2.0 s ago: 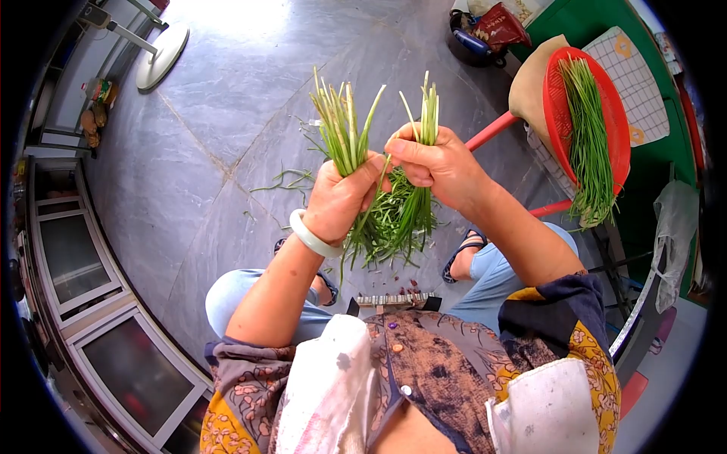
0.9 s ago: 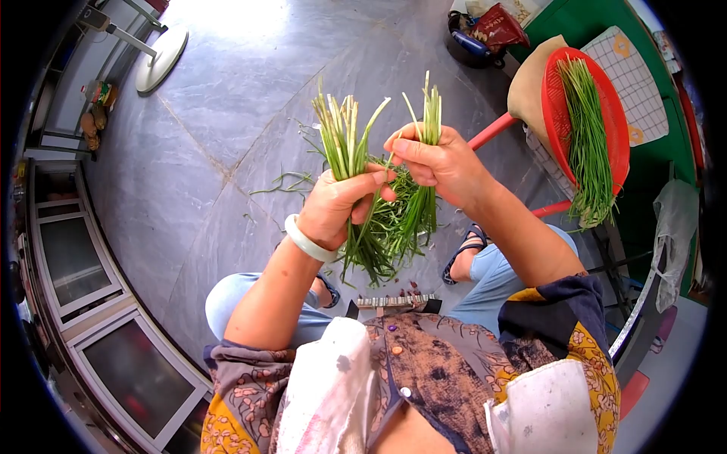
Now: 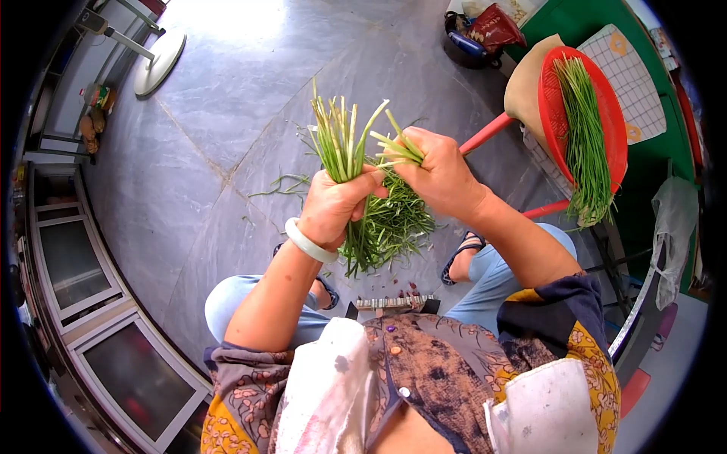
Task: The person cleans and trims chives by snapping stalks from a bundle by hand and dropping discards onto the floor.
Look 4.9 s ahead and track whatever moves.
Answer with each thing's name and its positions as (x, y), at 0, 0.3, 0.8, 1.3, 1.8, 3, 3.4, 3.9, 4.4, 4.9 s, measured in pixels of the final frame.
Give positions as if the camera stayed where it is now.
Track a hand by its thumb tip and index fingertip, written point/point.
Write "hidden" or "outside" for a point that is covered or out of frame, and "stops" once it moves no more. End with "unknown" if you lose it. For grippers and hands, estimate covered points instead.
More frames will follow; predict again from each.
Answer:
bunch of trimmed green chives: (413, 154) (436, 125) (419, 145) (424, 140) (417, 149) (416, 150) (445, 119) (424, 139) (418, 149) (429, 141)
left hand: (377, 176)/(382, 177) (373, 173)/(378, 176) (371, 172)/(375, 172) (377, 175)/(385, 170) (375, 172)/(382, 175) (373, 171)/(381, 173) (370, 171)/(378, 174) (364, 168)/(372, 173) (373, 173)/(381, 179) (374, 176)/(382, 182)
right hand: (401, 158)/(405, 155) (411, 128)/(416, 132) (391, 152)/(383, 147) (394, 143)/(392, 157) (385, 157)/(383, 173) (391, 156)/(396, 163) (418, 119)/(426, 128) (400, 146)/(402, 149) (389, 164)/(389, 172) (398, 153)/(399, 160)

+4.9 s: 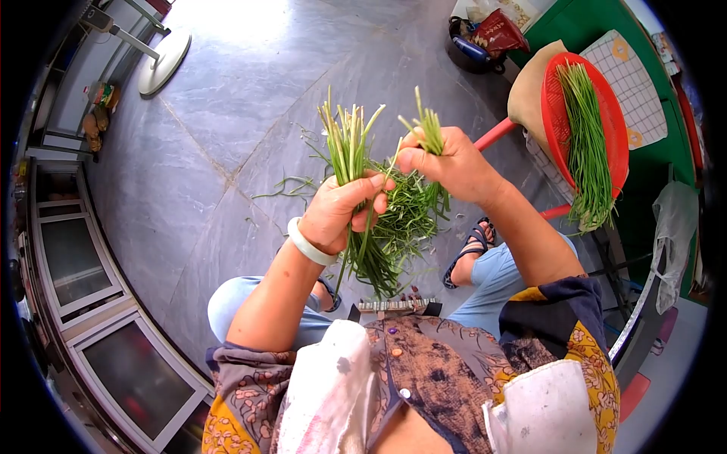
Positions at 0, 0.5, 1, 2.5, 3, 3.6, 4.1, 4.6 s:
bunch of green chives: (350, 173) (349, 171) (344, 170) (342, 179) (368, 188) (384, 190) (294, 189) (367, 178)
bunch of trimmed green chives: (434, 145) (459, 120) (445, 132) (461, 133) (493, 161) (477, 148) (532, 140) (459, 148)
left hand: (380, 179)/(387, 185) (378, 178)/(384, 185) (374, 175)/(379, 178) (374, 182)/(381, 184) (401, 191)/(413, 179) (411, 194)/(426, 188) (317, 177)/(320, 177) (408, 184)/(408, 176)
right hand: (403, 157)/(405, 164) (425, 125)/(423, 127) (416, 143)/(422, 144) (425, 134)/(419, 145) (470, 127)/(456, 149) (436, 140)/(429, 144) (516, 108)/(503, 108) (425, 150)/(414, 151)

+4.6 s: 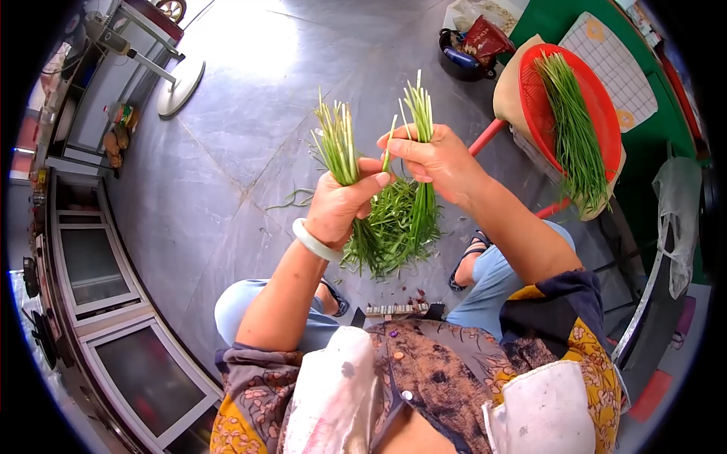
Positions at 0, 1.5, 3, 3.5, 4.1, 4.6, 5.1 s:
bunch of green chives: (345, 173) (332, 178) (343, 181) (338, 177) (358, 179) (357, 184) (343, 179)
bunch of trimmed green chives: (425, 138) (448, 117) (427, 149) (432, 143) (438, 139) (469, 120) (475, 111)
left hand: (381, 176)/(383, 170) (368, 175)/(368, 176) (374, 181)/(380, 190) (362, 177)/(373, 185) (383, 180)/(394, 188) (381, 191)/(391, 200) (367, 176)/(373, 187)
right hand: (392, 144)/(385, 146) (422, 118)/(427, 122) (394, 166)/(394, 171) (412, 159)/(417, 157) (444, 82)/(433, 90) (521, 52)/(508, 55) (530, 48)/(517, 50)

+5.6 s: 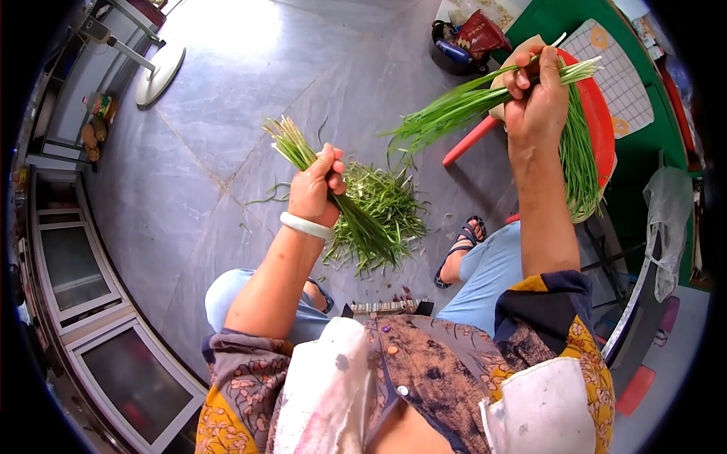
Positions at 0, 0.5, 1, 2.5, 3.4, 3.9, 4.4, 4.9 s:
bunch of green chives: (318, 177) (332, 166) (346, 174) (312, 160) (341, 169) (313, 169) (336, 161) (336, 164)
bunch of trimmed green chives: (494, 95) (492, 97) (422, 125) (462, 112) (402, 136) (448, 117) (431, 121) (407, 127)
left hand: (328, 145)/(337, 154) (354, 156)/(367, 164) (357, 184)/(385, 184) (336, 152)/(342, 152) (358, 167)/(377, 169) (331, 161)/(345, 163) (365, 161)/(369, 156) (362, 163)/(372, 160)
right hand: (551, 51)/(534, 49) (480, 56)/(456, 75) (389, 130)/(387, 137) (441, 85)/(436, 101) (370, 146)/(377, 161) (420, 97)/(420, 109) (401, 109)/(404, 126) (376, 124)/(383, 138)

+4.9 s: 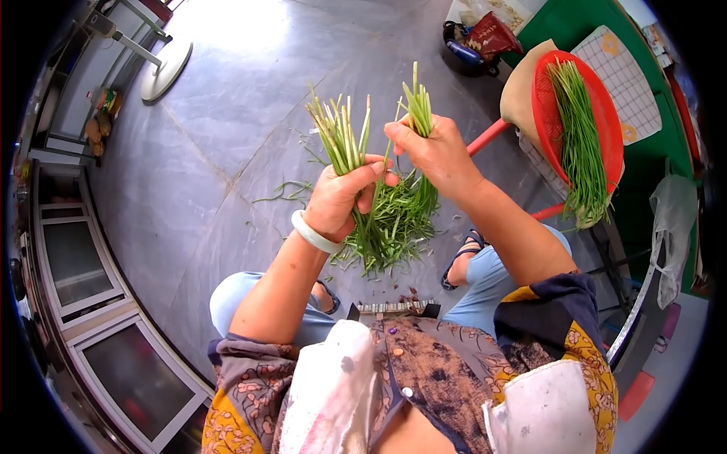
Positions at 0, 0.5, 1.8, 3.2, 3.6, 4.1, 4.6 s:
bunch of trimmed green chives: (423, 131) (421, 134) (419, 138) (414, 149) (434, 138) (414, 145) (435, 121)
left hand: (377, 166)/(385, 163) (382, 174)/(393, 169) (382, 172)/(388, 166) (381, 174)/(384, 171) stops
right hand: (391, 126)/(398, 141) (392, 134)/(396, 148) (390, 141)/(393, 154) (389, 156)/(388, 155) (412, 121)/(411, 125) (386, 154)/(386, 157) (409, 115)/(409, 132)

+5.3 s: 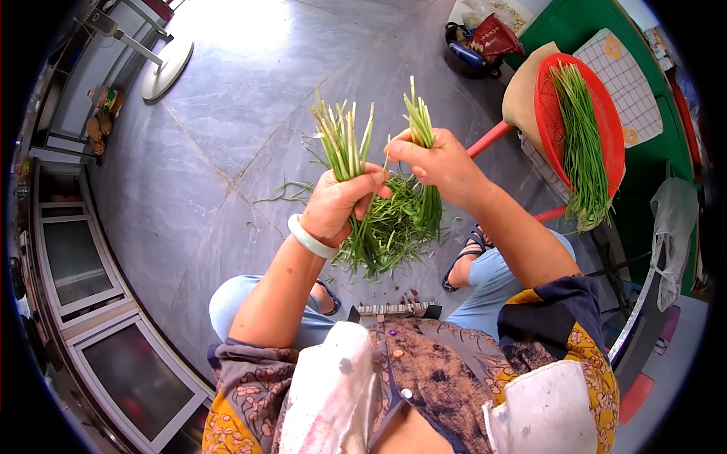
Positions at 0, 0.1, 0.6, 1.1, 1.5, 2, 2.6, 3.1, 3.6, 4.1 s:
bunch of trimmed green chives: (425, 143) (422, 145) (422, 145) (433, 138) (442, 132) (415, 154) (464, 133) (433, 150) (425, 160) (439, 148)
right hand: (394, 144)/(393, 155) (393, 148)/(392, 158) (396, 142)/(400, 160) (411, 139)/(405, 132) (414, 138)/(408, 138) (386, 152)/(376, 159) (468, 81)/(456, 94) (422, 110)/(410, 126) (411, 122)/(400, 135) (437, 96)/(424, 106)

